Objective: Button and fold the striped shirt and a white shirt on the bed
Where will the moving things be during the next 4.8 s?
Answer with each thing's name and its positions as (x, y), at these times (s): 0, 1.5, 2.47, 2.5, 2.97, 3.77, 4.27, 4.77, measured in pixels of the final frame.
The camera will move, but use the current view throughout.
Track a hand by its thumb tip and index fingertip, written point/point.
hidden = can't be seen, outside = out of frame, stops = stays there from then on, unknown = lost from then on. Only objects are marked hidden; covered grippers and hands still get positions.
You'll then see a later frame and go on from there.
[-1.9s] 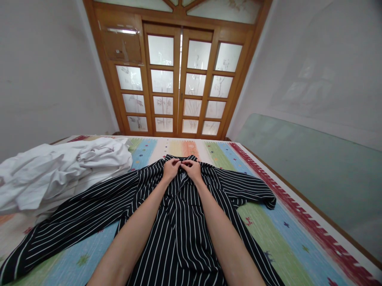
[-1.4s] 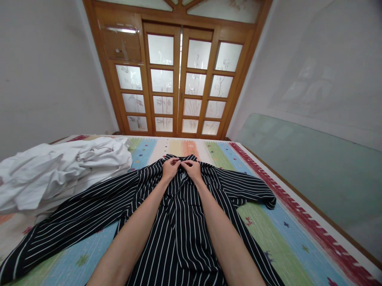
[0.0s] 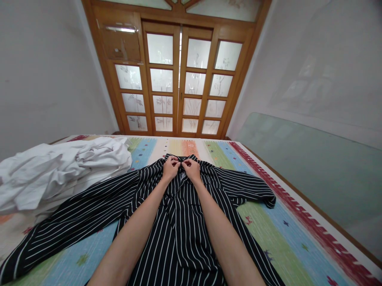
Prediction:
left hand: (179, 163)/(177, 160) (172, 165)/(172, 155) (168, 163)/(167, 163) (166, 163)/(165, 164) (156, 174)/(156, 175) (159, 168)/(156, 163) (158, 174)/(159, 174) (123, 271)/(133, 235)
right hand: (183, 163)/(182, 164) (188, 162)/(185, 158) (194, 166)/(194, 158) (195, 167)/(195, 160) (205, 179)/(205, 173) (201, 171)/(206, 163) (203, 177)/(204, 169) (236, 258)/(228, 219)

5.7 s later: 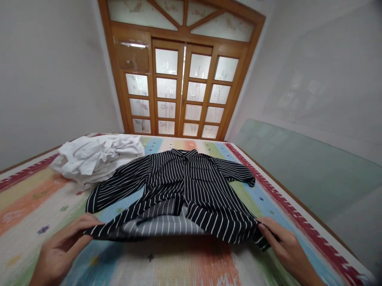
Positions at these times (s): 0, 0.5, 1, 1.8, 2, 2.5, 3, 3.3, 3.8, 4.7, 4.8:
right hand: (258, 229)/(251, 224) (258, 237)/(252, 229) (198, 246)/(185, 223) (174, 244)/(175, 240) (178, 246)/(178, 245) outside/(196, 283) (187, 208)/(194, 207) (190, 200)/(192, 201) (187, 204)/(189, 208) (245, 245)/(251, 227) (252, 253)/(257, 236)

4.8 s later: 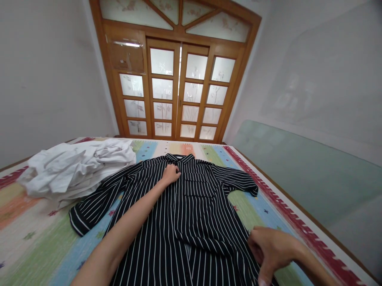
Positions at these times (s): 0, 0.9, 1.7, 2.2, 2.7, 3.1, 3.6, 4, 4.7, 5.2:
left hand: (179, 173)/(178, 174) (177, 175)/(178, 173) (177, 175)/(177, 174) (177, 176)/(177, 173) (178, 173)/(176, 174) (178, 177)/(177, 179) (176, 167)/(177, 167) (176, 168)/(178, 168) (178, 167)/(177, 166) (178, 166)/(175, 166)
right hand: outside/(266, 264) outside (199, 262)/(193, 255) (205, 243)/(207, 241) (175, 243)/(177, 240) (178, 169)/(178, 170) (180, 168)/(179, 170) (179, 166)/(177, 167) stops

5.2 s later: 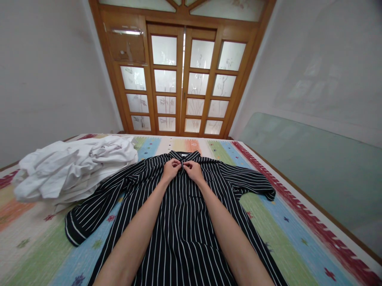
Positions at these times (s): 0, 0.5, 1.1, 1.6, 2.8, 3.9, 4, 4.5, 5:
black shirt with white stripes: (181, 203) (181, 202) (181, 202) (181, 203) (181, 202) (181, 202) (181, 202) (182, 200) (183, 194)
left hand: (183, 165)/(180, 164) (184, 164)/(182, 165) (182, 166)/(181, 165) (184, 165)/(182, 165) (182, 164)/(175, 161) (175, 166)/(178, 162) (176, 167)/(180, 162) (182, 162)/(181, 164) (182, 157)/(182, 154)
right hand: (184, 166)/(181, 165) (184, 166)/(181, 166) (185, 165)/(182, 166) (184, 165)/(182, 166) (184, 168)/(182, 167) (186, 164)/(184, 163) (186, 165)/(185, 159) (187, 161)/(185, 160) (184, 158)/(184, 153)

